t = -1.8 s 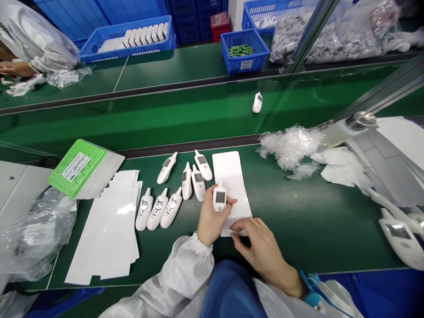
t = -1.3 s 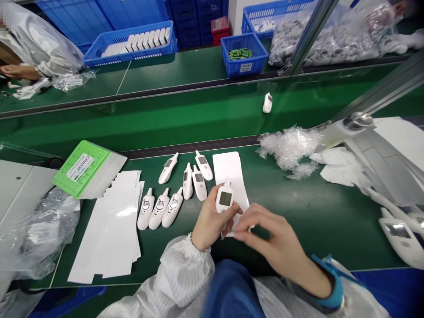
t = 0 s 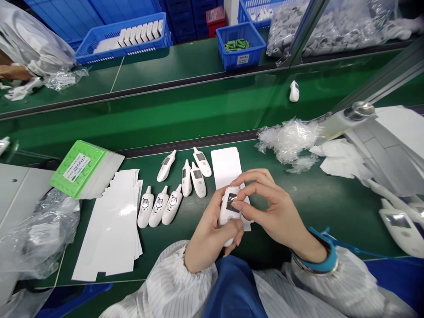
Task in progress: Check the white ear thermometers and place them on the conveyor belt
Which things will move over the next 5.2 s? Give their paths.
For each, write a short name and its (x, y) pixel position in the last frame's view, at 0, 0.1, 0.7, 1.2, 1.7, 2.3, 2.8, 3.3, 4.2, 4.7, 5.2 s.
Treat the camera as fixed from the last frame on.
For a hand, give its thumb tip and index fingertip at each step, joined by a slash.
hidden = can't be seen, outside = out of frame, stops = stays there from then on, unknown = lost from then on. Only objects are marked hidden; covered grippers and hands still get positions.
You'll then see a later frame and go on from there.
white ear thermometer: (229, 213) (230, 215) (232, 217) (231, 207) (230, 205) (231, 208) (232, 208) (236, 208) (247, 127) (258, 48) (237, 19)
bunch of white ear thermometers: (401, 223) (401, 223) (401, 223) (401, 223) (401, 223) (401, 223) (401, 223) (401, 223) (402, 214) (382, 204) (362, 161)
left hand: (247, 217)/(240, 191) (240, 214)/(240, 190) (236, 205)/(240, 188) (245, 216)/(235, 187) (247, 228)/(240, 184) (247, 229)/(242, 188) (247, 227)/(242, 187) (242, 208)/(242, 185) unknown
right hand: (235, 199)/(238, 207) (236, 199)/(238, 207) (236, 200)/(239, 205) (238, 201)/(243, 208) (231, 200)/(235, 206) (235, 196)/(241, 202) (235, 196)/(241, 201) (230, 199)/(233, 169) (389, 207)/outside (361, 207)/(376, 207) (326, 181)/(338, 168)

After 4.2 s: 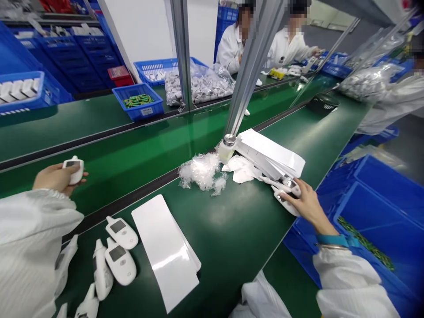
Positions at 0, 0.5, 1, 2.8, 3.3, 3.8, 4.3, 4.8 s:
white ear thermometer: (111, 217) (84, 157) (30, 152) stops
bunch of white ear thermometers: (287, 194) (277, 193) (216, 198) (168, 136) (178, 132) (173, 133) (143, 134) (143, 134)
right hand: (281, 192)/(292, 179) (270, 200)/(277, 194) (221, 213)/(224, 198) (170, 137)/(173, 132) (183, 137)/(186, 135) (176, 124)/(180, 119) (191, 193)/(182, 179) (87, 229)/(90, 222)

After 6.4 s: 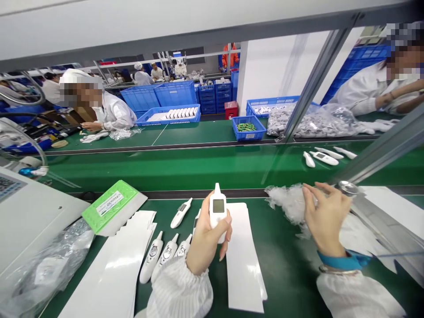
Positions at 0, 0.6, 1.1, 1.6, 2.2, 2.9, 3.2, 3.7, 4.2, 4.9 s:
white ear thermometer: (218, 212) (221, 218) (225, 218) (225, 219) (224, 220) (237, 234) stops
left hand: (232, 211)/(223, 194) (230, 221)/(219, 207) (232, 224)/(221, 209) (233, 224)/(222, 210) (233, 223)/(223, 211) (253, 245)/(242, 220) (255, 246)/(241, 219) (254, 246)/(242, 219) (254, 247)/(242, 220) (252, 245)/(239, 219)
right hand: (306, 190)/(303, 189) (243, 238)/(241, 233) (241, 231)/(238, 235) (240, 231)/(240, 236) (236, 237)/(237, 243) (237, 230)/(240, 236) (238, 230)/(242, 236) (239, 229)/(242, 235) (239, 229)/(242, 235) (239, 231)/(246, 225)

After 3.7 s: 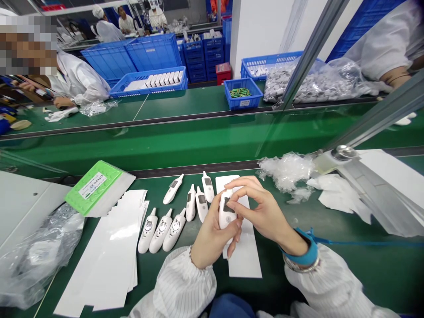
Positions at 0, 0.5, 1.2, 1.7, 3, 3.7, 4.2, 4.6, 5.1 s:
white ear thermometer: (227, 209) (226, 210) (226, 211) (230, 218) (217, 125) stops
white ear thermometer: (208, 186) (208, 186) (208, 186) (208, 186) (208, 186) (226, 195) (231, 205) (241, 196) (214, 195)
left hand: (245, 217)/(234, 192) (245, 217)/(233, 192) (243, 216)/(230, 192) (235, 212)/(237, 197) (211, 169)/(197, 175) (233, 197)/(224, 199) (247, 214)/(243, 191) (256, 210)/(245, 180) (232, 203)/(221, 182)
right hand: (229, 202)/(232, 207) (229, 202)/(232, 207) (229, 203)/(237, 197) (222, 207)/(221, 185) (257, 200)/(255, 197) (237, 188)/(231, 175) (241, 189)/(239, 195) (277, 182)/(269, 184) (290, 156)/(289, 159)

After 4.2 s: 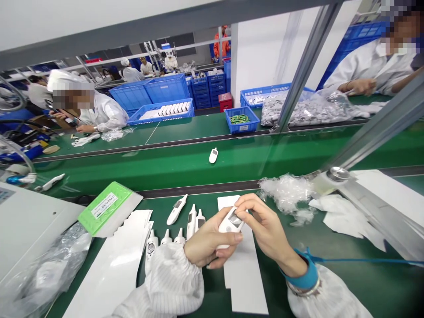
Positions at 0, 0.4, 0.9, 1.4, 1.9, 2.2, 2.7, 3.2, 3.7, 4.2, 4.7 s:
white ear thermometer: (231, 225) (240, 217) (216, 215) (204, 219) (214, 209) (215, 208) (215, 209) (215, 208) (229, 216) (229, 223) (230, 223)
left hand: (245, 235)/(243, 211) (252, 230)/(244, 200) (232, 223)/(222, 202) (218, 219)/(211, 207) (225, 210)/(215, 201) (225, 209)/(216, 201) (226, 210)/(217, 201) (226, 210)/(216, 201) (246, 226)/(233, 201) (248, 231)/(233, 203) (251, 233)/(234, 203)
right hand: (240, 210)/(237, 216) (270, 203)/(264, 205) (288, 177)/(288, 179) (251, 234)/(258, 242) (238, 223)/(239, 220) (235, 216)/(232, 219) (235, 217)/(233, 219) (231, 222)/(229, 222) (235, 216)/(234, 221) stops

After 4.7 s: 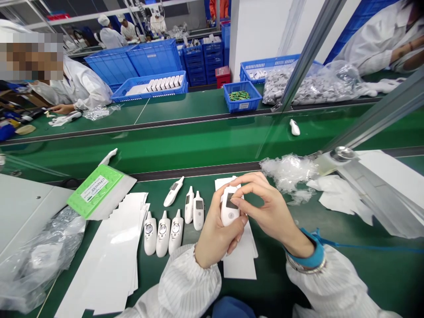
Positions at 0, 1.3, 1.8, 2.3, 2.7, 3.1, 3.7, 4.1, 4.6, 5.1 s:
white ear thermometer: (231, 205) (196, 135) (186, 135) stops
white ear thermometer: (108, 157) (108, 157) (108, 157) (145, 139) (223, 161) (232, 175) (211, 177) (215, 181) (225, 189) (224, 190)
left hand: (252, 214)/(233, 185) (203, 134)/(201, 135) (176, 133)/(170, 133) (165, 147)/(162, 147) (226, 175)/(218, 171) (226, 185)/(221, 178) (227, 185)/(216, 166) (227, 189)/(217, 174) (233, 196)/(224, 184) (232, 195)/(224, 184)
right hand: (234, 196)/(235, 203) (260, 191)/(259, 191) unknown

